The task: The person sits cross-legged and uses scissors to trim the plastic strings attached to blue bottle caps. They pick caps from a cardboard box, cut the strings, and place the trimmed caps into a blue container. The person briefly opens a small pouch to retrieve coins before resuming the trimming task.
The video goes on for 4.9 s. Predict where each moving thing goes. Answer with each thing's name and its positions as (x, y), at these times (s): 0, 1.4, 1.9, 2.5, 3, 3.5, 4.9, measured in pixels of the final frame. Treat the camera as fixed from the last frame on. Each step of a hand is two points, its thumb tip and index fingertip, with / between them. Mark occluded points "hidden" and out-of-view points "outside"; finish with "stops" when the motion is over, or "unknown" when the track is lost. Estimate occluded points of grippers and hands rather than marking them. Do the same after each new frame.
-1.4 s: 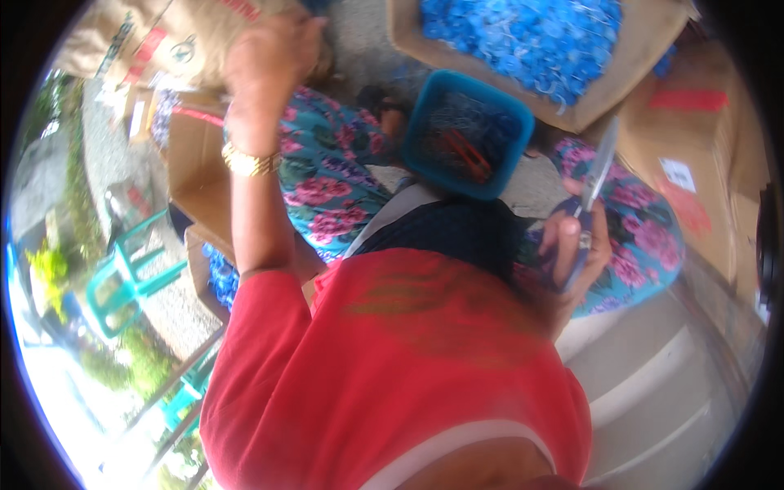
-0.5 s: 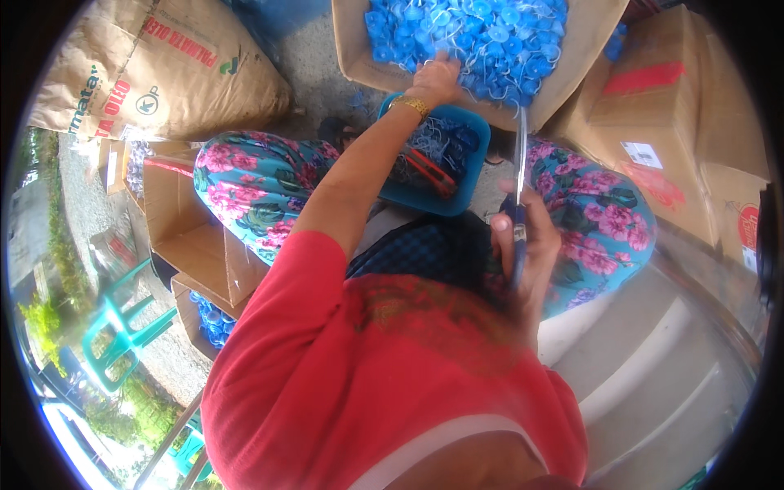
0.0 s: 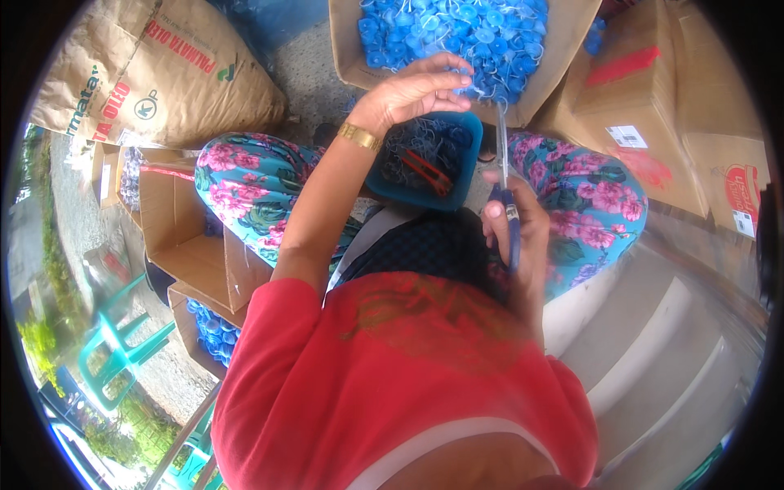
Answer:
blue-handled scissors: (506, 190) (483, 211) (483, 211) (514, 197) (500, 183) (498, 185) (482, 208)
blue bottle cap: (462, 83) (441, 134) (441, 141) hidden hidden hidden hidden
left hand: (466, 82)/(467, 72) (445, 98)/(503, 119) (449, 112)/(497, 128) (281, 129)/(275, 111) (383, 67)/(377, 63) (411, 69)/(401, 56) (436, 109)/(479, 102)
right hand: (482, 201)/(489, 175) (457, 229)/(470, 195) (456, 226)/(468, 198) (500, 201)/(494, 183) (482, 193)/(481, 175) (474, 196)/(482, 174) (458, 227)/(471, 197)

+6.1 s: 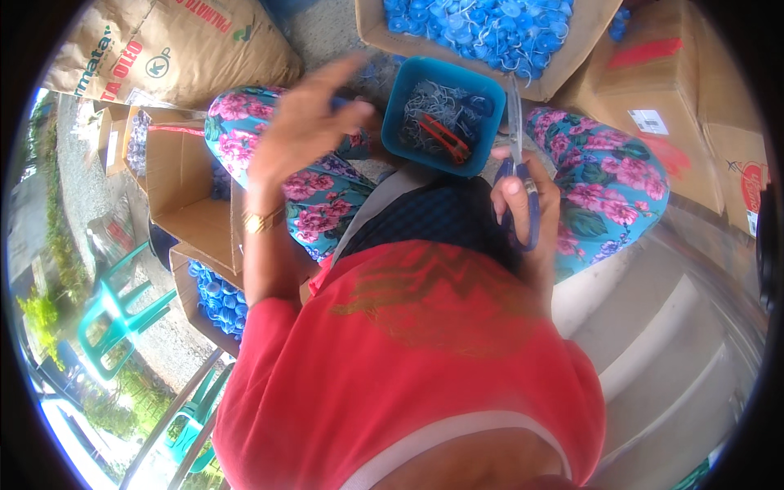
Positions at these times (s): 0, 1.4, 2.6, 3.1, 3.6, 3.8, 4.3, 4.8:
blue-handled scissors: (517, 165) (515, 162) (519, 161) (521, 162) (503, 169) (501, 170) (500, 173) (522, 161)
blue bottle cap: hidden hidden hidden (469, 60) (453, 89) (454, 93) (427, 114) hidden
left hand: (364, 107)/(359, 57) (481, 45)/(473, 39) (425, 45)/(418, 39) (478, 16)/(483, 17) (507, 58)/(516, 62) (509, 66)/(517, 71) (477, 93)/(475, 93) (176, 103)/(150, 107)
right hand: (503, 178)/(499, 153) (490, 170)/(496, 149) (497, 167)/(500, 148) (495, 174)/(503, 146) (473, 195)/(497, 153) (471, 195)/(496, 155) (477, 193)/(486, 165) (503, 169)/(504, 145)

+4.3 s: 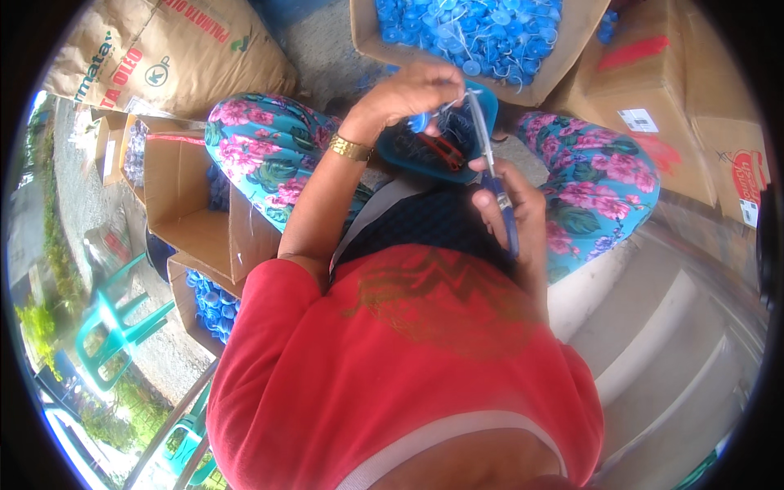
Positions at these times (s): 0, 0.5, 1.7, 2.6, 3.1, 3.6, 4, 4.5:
blue-handled scissors: (491, 175) (513, 162) (509, 164) (493, 190) (506, 180) (527, 151) (489, 53) (468, 62)
blue bottle cap: hidden hidden (452, 89) (456, 118) (459, 151) (237, 94) hidden hidden
left hand: (466, 99)/(465, 99) (176, 113)/(150, 116) (448, 90)/(458, 78) (451, 88)/(494, 107) (463, 132)/(490, 134) (254, 85)/(240, 69) (230, 172)/(232, 169) (207, 19)/(202, 2)
right hand: (470, 196)/(478, 168) (494, 170)/(494, 148) (488, 176)/(490, 151) (471, 211)/(479, 180) (496, 186)/(486, 171) (502, 160)/(516, 139) (477, 60)/(496, 52) (485, 102)/(487, 79)

